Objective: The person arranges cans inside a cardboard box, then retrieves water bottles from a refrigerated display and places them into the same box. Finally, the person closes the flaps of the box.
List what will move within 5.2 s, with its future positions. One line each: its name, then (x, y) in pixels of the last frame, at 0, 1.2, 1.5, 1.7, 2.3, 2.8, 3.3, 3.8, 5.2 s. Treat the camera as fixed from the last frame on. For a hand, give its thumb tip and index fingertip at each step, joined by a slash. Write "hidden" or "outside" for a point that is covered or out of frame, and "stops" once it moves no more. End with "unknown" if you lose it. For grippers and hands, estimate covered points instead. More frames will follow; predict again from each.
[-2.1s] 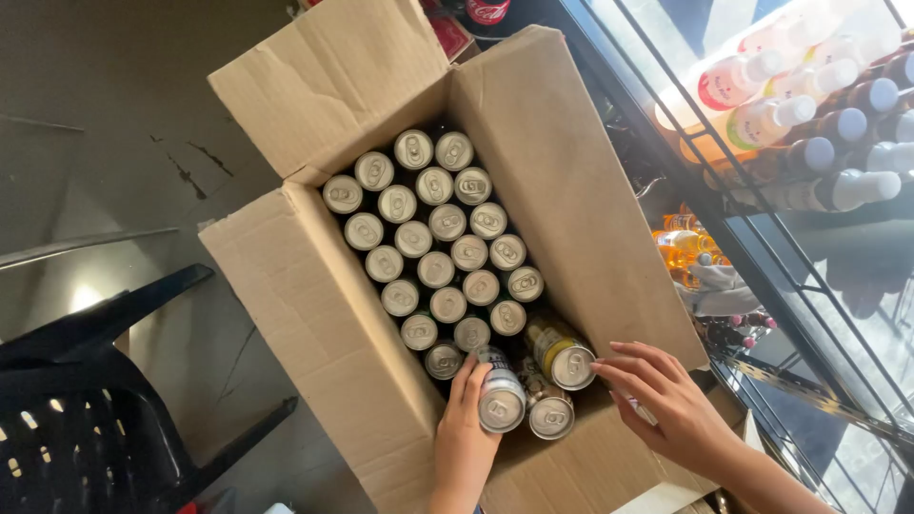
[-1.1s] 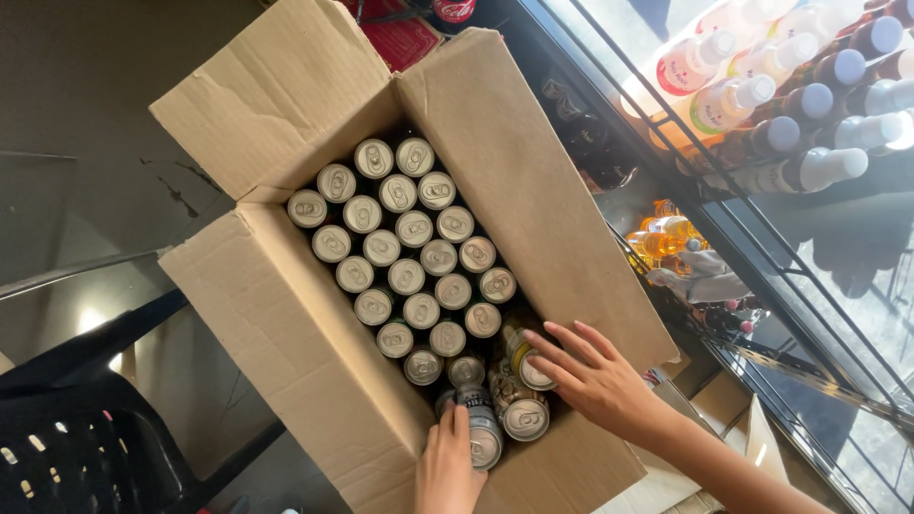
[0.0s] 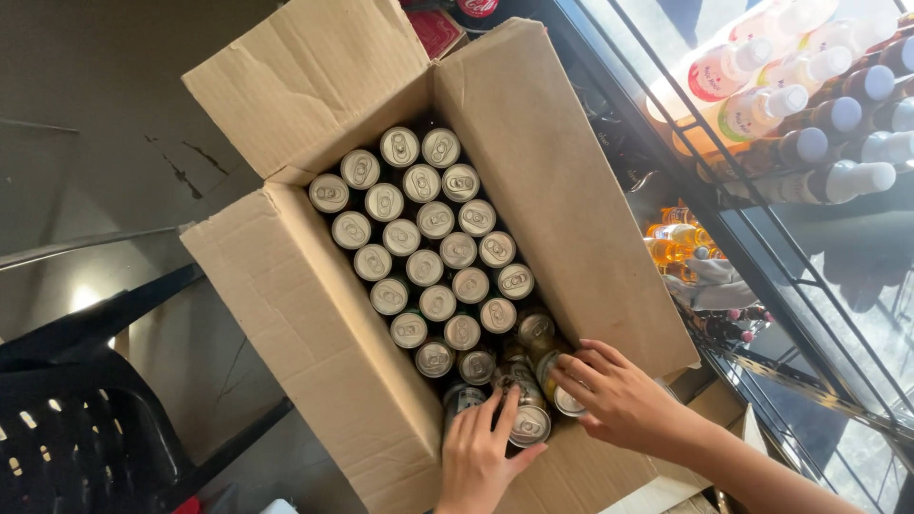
silver and black can: (463, 405) (465, 437) (465, 439) (464, 441) (396, 302) (384, 318) stops
gold coffee can: (524, 410) (505, 421) (507, 420) (512, 421) (443, 281) (437, 253) stops
gold coffee can: (561, 384) (553, 391) (553, 391) (553, 391) (553, 391) (560, 400) (518, 363) (499, 295) (500, 295)
brown and white illustrated can: (477, 366) (477, 366) (477, 366) (477, 366) (477, 366) (480, 386) (478, 390) (472, 376) (416, 420)
left hand: (540, 444)/(513, 386) (488, 473)/(448, 423) (485, 471)/(451, 424) (481, 466)/(447, 420) (422, 309)/(374, 277) (491, 433)/(496, 400) (470, 372)/(472, 354) (475, 388)/(471, 368) (427, 459)/(376, 402)
right hand: (585, 422)/(553, 369) (518, 464)/(490, 410) (517, 462)/(497, 398) (525, 453)/(508, 392) (446, 313)/(443, 239) (568, 443)/(546, 382) (530, 397)/(524, 336) (497, 343)/(479, 308) (540, 387)/(528, 350)

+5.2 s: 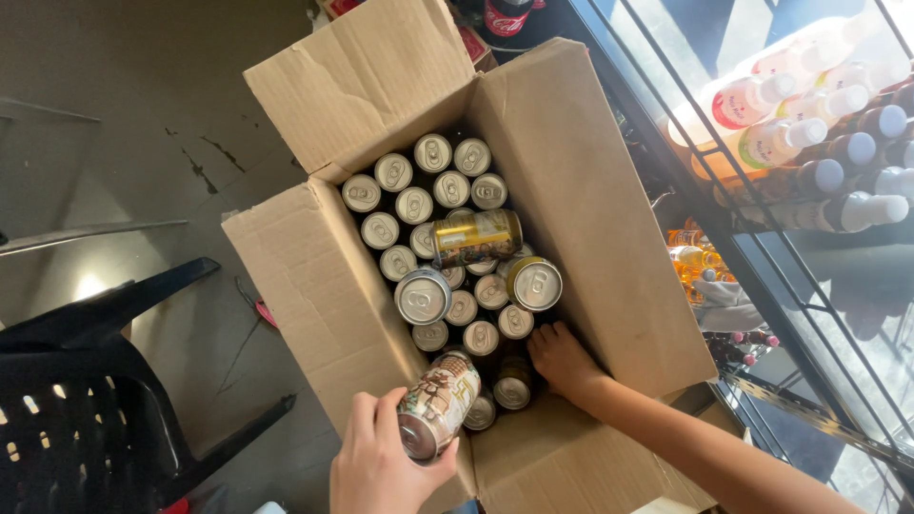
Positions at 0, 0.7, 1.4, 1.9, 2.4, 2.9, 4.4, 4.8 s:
brown and white illustrated can: (438, 405) (439, 411) (448, 407) (480, 405) (553, 401) (552, 362) (543, 340) (531, 341)
dark can with silver top: (544, 343) (553, 347) (550, 345) (540, 359) hidden hidden hidden (530, 384)
left hand: (452, 443)/(404, 385) (450, 449)/(403, 388) (461, 446)/(414, 381) (494, 444)/(448, 381) (575, 432)/(542, 371) (507, 367)/(515, 322) (475, 407)/(455, 378) (466, 390)/(452, 358)
right hand: (554, 383)/(543, 346) (523, 397)/(504, 388) (545, 357)/(544, 341) (552, 380)/(539, 353) (568, 428)/(552, 369) (565, 402)/(551, 348) (543, 354)/(542, 334) (510, 315)/(548, 264)

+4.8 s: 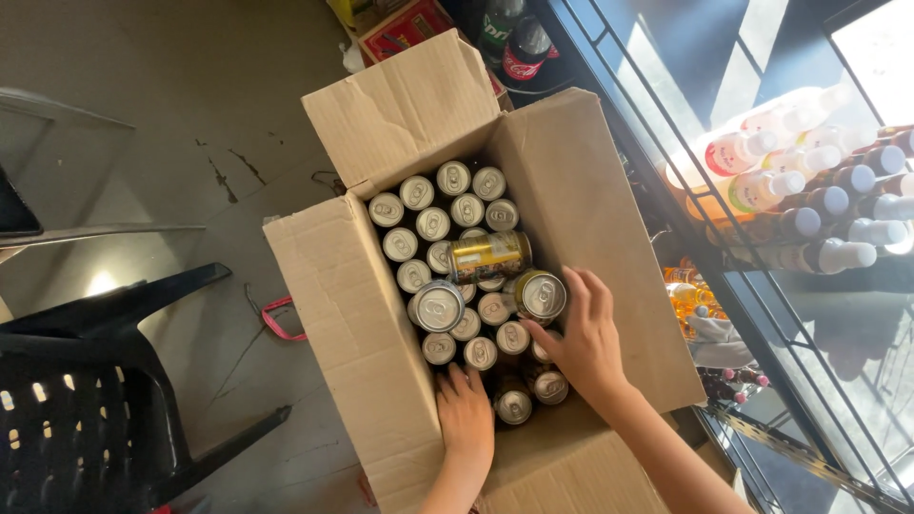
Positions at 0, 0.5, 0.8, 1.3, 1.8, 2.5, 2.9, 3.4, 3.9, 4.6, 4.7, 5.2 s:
silver and black can: (437, 307) (437, 307) (437, 307) (437, 307) (437, 307) (437, 307) (437, 307) (437, 307) (436, 297) (479, 396) (490, 428) (477, 437)
gold coffee can: (488, 256) (488, 256) (488, 256) (488, 256) (488, 256) (488, 256) (488, 256) (488, 256) (483, 256) (535, 363) (531, 391) (510, 415)
gold coffee can: (540, 296) (531, 323) (525, 380) (512, 389) (513, 384) (495, 371) (497, 371) (500, 372) (504, 345) stops
left hand: (476, 396)/(465, 364) (489, 403)/(493, 371) (474, 363)/(484, 334) (470, 365)/(474, 346) (469, 380)/(474, 338) (466, 360)/(470, 336) (467, 364)/(468, 336) (484, 397)/(473, 361) (466, 325)/(424, 271) (480, 417)/(480, 360) (490, 459)/(492, 396) (469, 463)/(484, 409)
right hand: (529, 318)/(566, 274) (525, 350)/(553, 297) (522, 406)/(538, 352) (503, 412)/(515, 364) (509, 412)/(522, 368) (491, 388)/(496, 367) (490, 387)/(492, 346) (503, 418)/(502, 377) (498, 287)/(505, 230) (534, 385)/(552, 335) (531, 414)/(543, 357) (507, 458)/(503, 386)

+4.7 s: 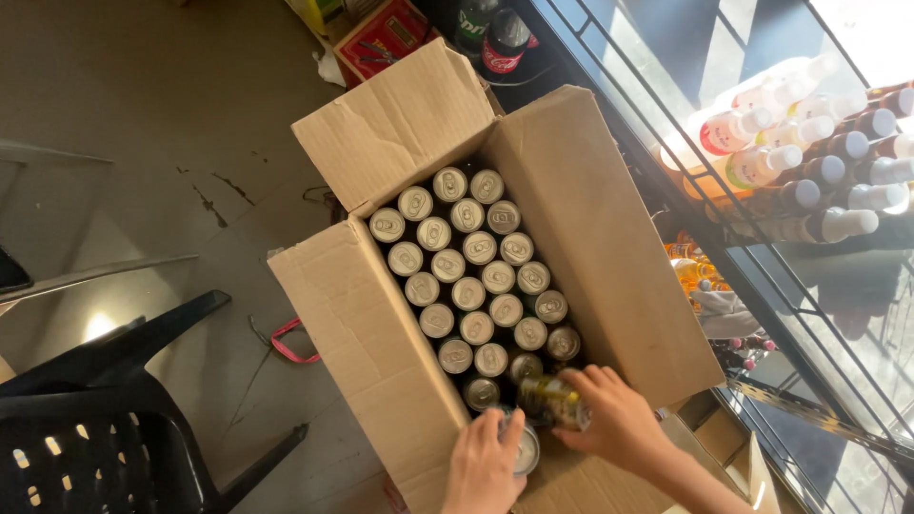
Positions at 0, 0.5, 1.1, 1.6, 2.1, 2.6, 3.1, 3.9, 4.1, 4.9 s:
gold coffee can: (554, 401) (537, 427) (548, 415) hidden hidden hidden hidden hidden hidden hidden
brown and white illustrated can: hidden hidden hidden (889, 145) (889, 145) (842, 160) (848, 166) (884, 298) (844, 297) (780, 289)
left hand: (521, 477)/(516, 414) (499, 480)/(508, 424) (495, 482)/(496, 415) (591, 375)/(597, 345) (732, 344)/(750, 318) (767, 320)/(783, 296) (792, 314)/(810, 293) (875, 341)/(812, 291) (839, 334)/(780, 304) (789, 318)/(738, 297)
right hand: (558, 429)/(563, 369) (538, 475)/(525, 402) (556, 465)/(549, 386) (715, 346)/(705, 326) (812, 218)/(841, 202) (802, 179)/(845, 143) (807, 177)/(861, 156) (862, 230)/(858, 218) (837, 181)/(863, 164) (894, 115)/outside

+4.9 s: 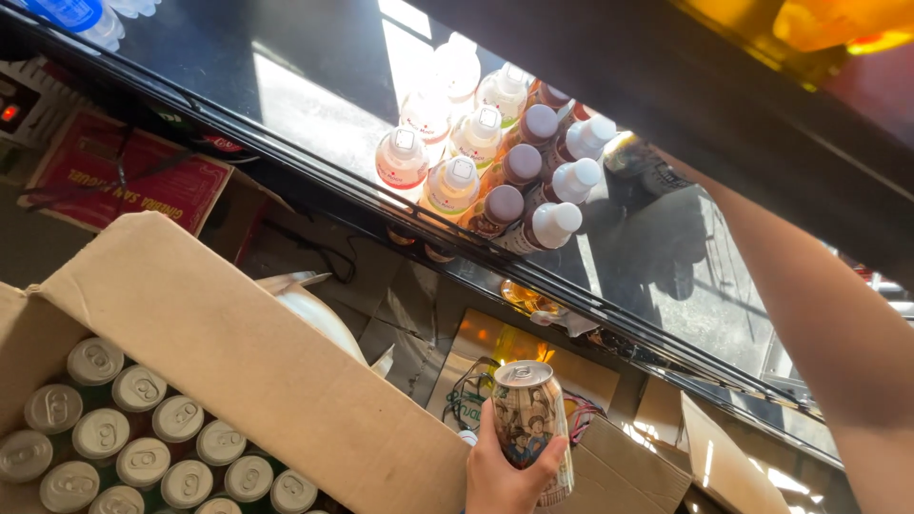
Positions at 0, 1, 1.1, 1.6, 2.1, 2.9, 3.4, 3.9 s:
brown and white illustrated can: (531, 424) outside outside outside (354, 511) outside stops
gold coffee can: (638, 160) outside outside outside outside outside hidden hidden
brown and white illustrated can: hidden (665, 220) (665, 220) (665, 220) (665, 220) (665, 220) (685, 195) (679, 156)
left hand: (560, 442)/(526, 401) outside outside outside outside/(352, 462) outside/(327, 501) (549, 457)/(570, 437) (549, 416)/(568, 398)
right hand: (641, 107)/(659, 84) outside outside outside outside (462, 485)/(442, 462) (646, 199)/(690, 160) (650, 162)/(684, 159)

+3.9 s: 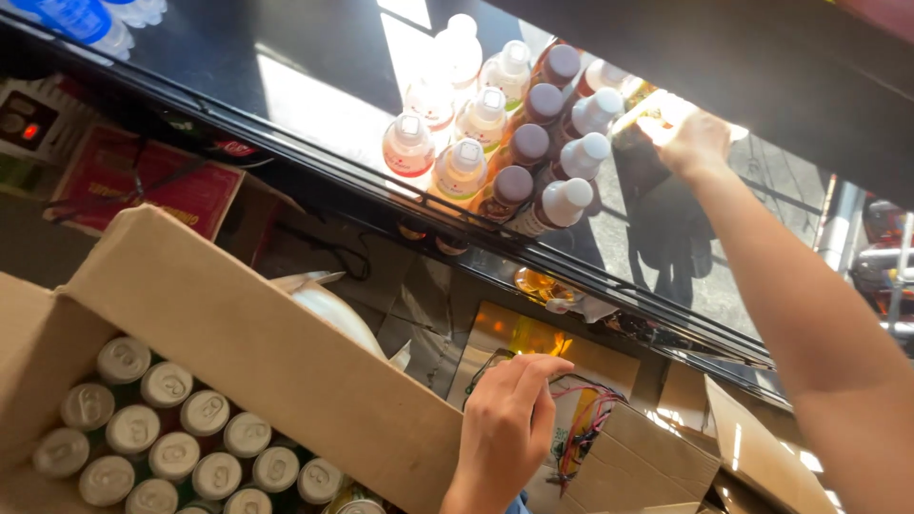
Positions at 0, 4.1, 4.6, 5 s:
brown and white illustrated can: (668, 121) (545, 407) outside outside
gold coffee can: hidden (667, 234) (647, 206) (760, 322)
left hand: (543, 385)/(560, 365) (552, 425)/(516, 382) unknown
right hand: (643, 134)/(678, 128) (670, 263)/(696, 210) (641, 233)/(666, 180) (795, 378)/(854, 350)

